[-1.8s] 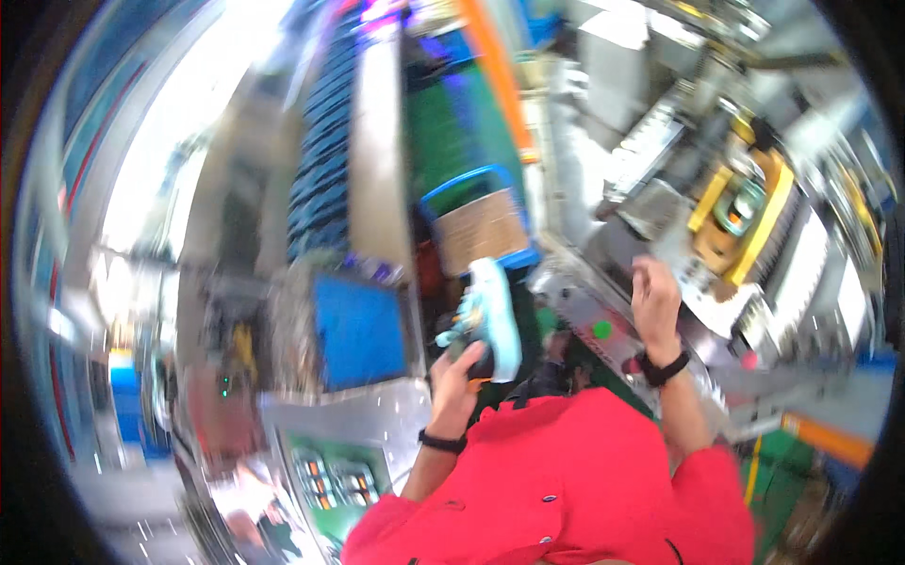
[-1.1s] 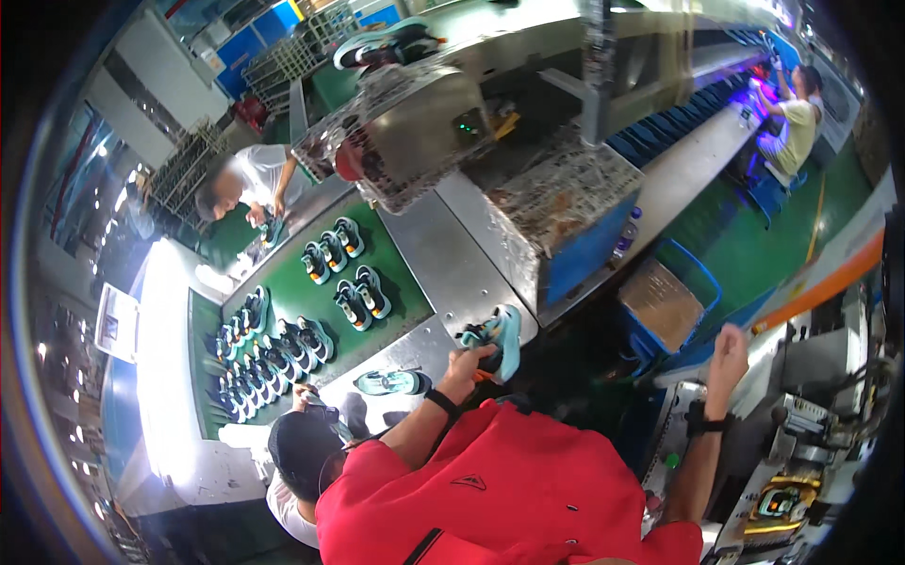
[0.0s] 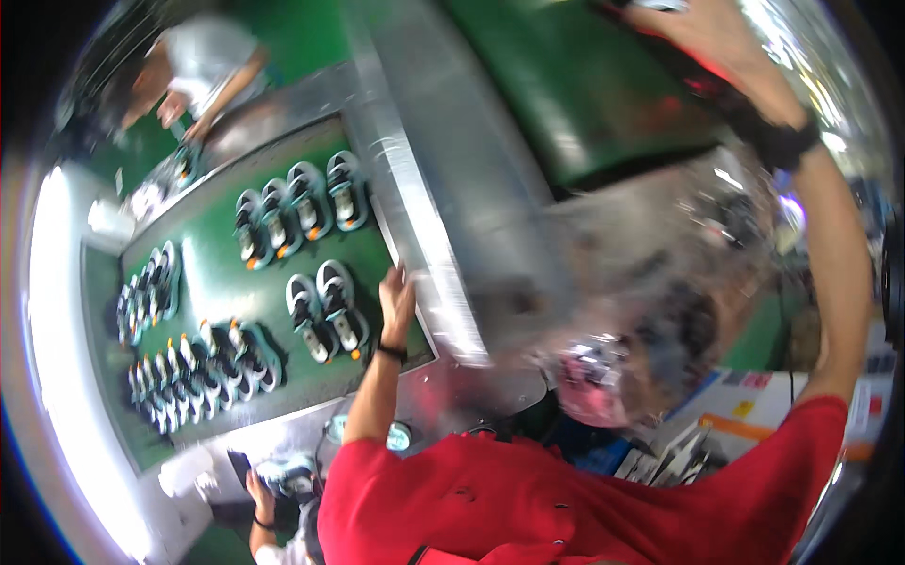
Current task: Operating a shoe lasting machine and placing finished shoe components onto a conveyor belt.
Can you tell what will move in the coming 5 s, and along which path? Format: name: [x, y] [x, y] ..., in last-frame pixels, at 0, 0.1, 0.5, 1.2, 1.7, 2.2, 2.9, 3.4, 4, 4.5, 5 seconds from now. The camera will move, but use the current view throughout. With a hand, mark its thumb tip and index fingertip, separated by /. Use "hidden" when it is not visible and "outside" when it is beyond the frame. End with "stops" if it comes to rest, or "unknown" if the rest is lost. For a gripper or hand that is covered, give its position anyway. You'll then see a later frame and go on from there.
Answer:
black and turquoise sneaker: [665, 21] [719, 67] [865, 374] [674, 552] outside outside [669, 529] [676, 538] hidden hidden hidden
black and turquoise sneaker: hidden hidden hidden outside [672, 550] [676, 546] [714, 510] [644, 522] [459, 397] [354, 296] [356, 289]
left hand: [409, 277]/[408, 268] [441, 322]/[447, 320] [673, 381]/[687, 344] [676, 559]/[688, 540] [660, 549]/[670, 532] [669, 542]/[669, 539] [678, 485]/[679, 469] [611, 505]/[608, 493] [445, 375]/[432, 368] [384, 315]/[351, 306] [387, 318]/[353, 309]
right hand: [641, 6]/outside [672, 3]/outside unknown

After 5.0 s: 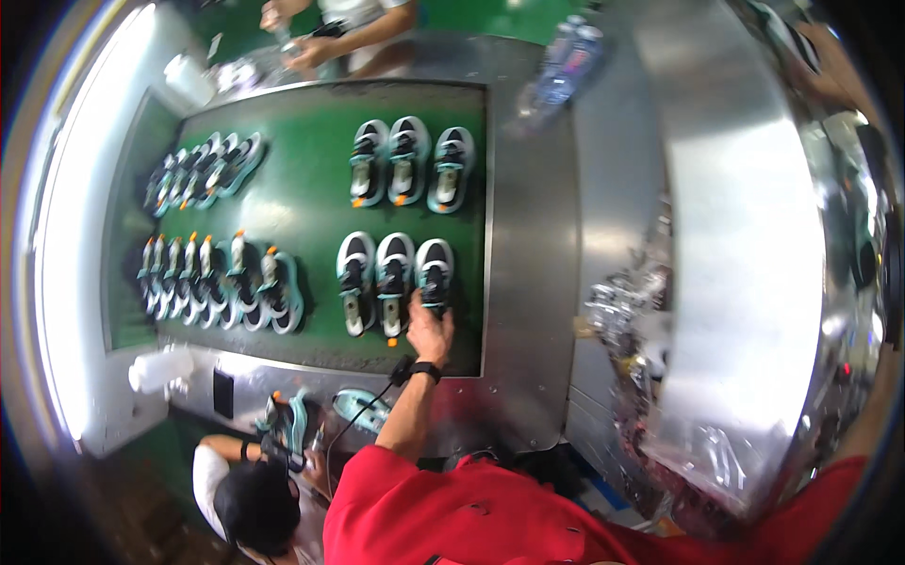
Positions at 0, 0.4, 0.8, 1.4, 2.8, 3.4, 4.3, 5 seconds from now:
black and turquoise sneaker: [434, 278] [433, 288] hidden hidden hidden hidden hidden [407, 278]
black and turquoise sneaker: [842, 112] hidden hidden outside outside outside outside hidden
black and turquoise sneaker: hidden hidden hidden outside outside outside outside [558, 525]
left hand: [443, 315]/[414, 293] [442, 323]/[417, 292] [659, 543]/[677, 497] outside outside outside/[625, 560] outside/[587, 558] [505, 426]/[500, 416]

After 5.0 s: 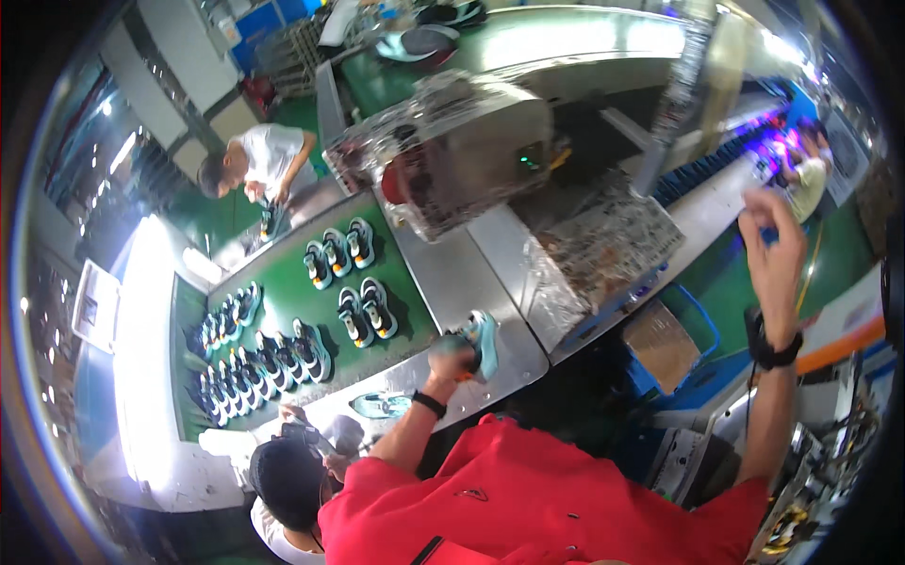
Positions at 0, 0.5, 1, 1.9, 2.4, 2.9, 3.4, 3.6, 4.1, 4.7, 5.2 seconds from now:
black and turquoise sneaker: [472, 346] [385, 243] [370, 234] stops
black and turquoise sneaker: [417, 45] [433, 44] [389, 56] [779, 458] outside outside [747, 539] [747, 537] [754, 535] stops
black and turquoise sneaker: hidden hidden hidden hidden [760, 561] [758, 547] [786, 500] [778, 447] [746, 481] [718, 485] [633, 450]
left hand: [470, 352]/[468, 350] [390, 248]/[384, 250] [448, 296]/[451, 294] [757, 436]/[774, 419] [743, 546]/[755, 521] [743, 537]/[750, 527] [744, 478]/[745, 465] [737, 426]/[736, 414] [711, 445]/[705, 438] [672, 453]/[668, 451] [584, 436]/[582, 430]
right hand: [746, 216]/[749, 195] [463, 38]/[478, 20] [427, 43]/[404, 23] [744, 503]/[795, 468] outside unknown

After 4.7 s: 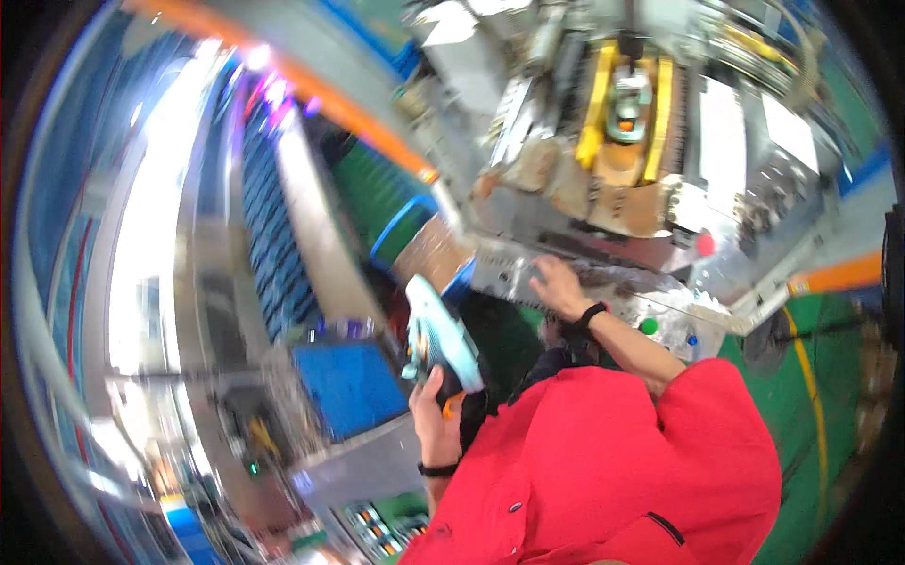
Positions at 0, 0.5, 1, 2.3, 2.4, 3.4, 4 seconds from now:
black and turquoise sneaker: [441, 342] [415, 427] [416, 404] hidden hidden hidden [537, 348]
left hand: [433, 370]/[439, 365] [432, 438]/[435, 431] [421, 411]/[425, 405] unknown
right hand: [532, 284]/[533, 268] outside [531, 291]/[530, 276] unknown

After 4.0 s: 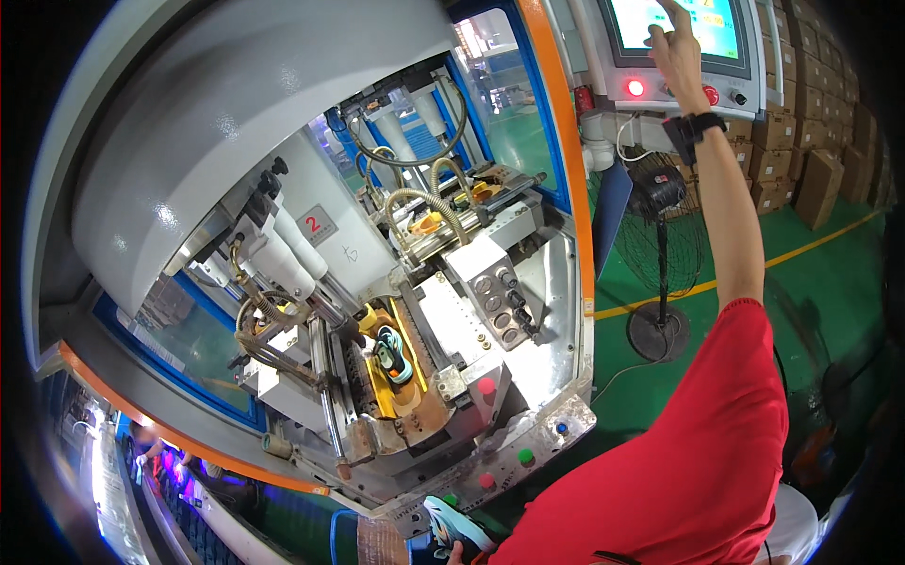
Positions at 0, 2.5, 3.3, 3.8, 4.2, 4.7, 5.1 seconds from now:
black and turquoise sneaker: hidden hidden hidden [362, 423] [387, 362] [391, 365] [326, 473]
black and turquoise sneaker: hidden hidden hidden [355, 518] [477, 365] [477, 306] [403, 356]
left hand: [460, 536]/[468, 533] outside unknown

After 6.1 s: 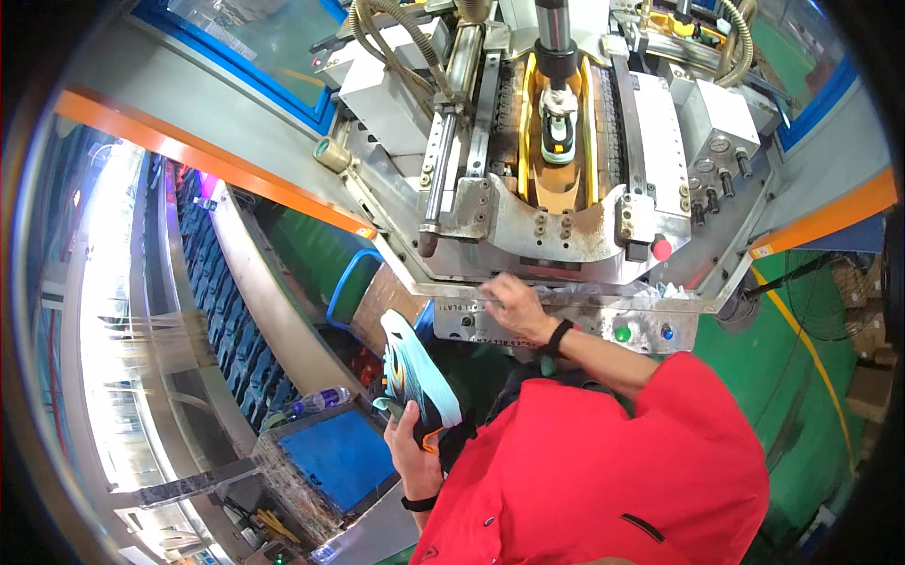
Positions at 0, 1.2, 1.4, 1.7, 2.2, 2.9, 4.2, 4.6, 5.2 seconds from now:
black and turquoise sneaker: [416, 379] [436, 508] [436, 533] outside hidden hidden outside stops
left hand: [411, 404]/[408, 396] [452, 494]/[448, 489] [444, 519]/[446, 516] [410, 555]/[412, 555] outside outside/[254, 537] unknown

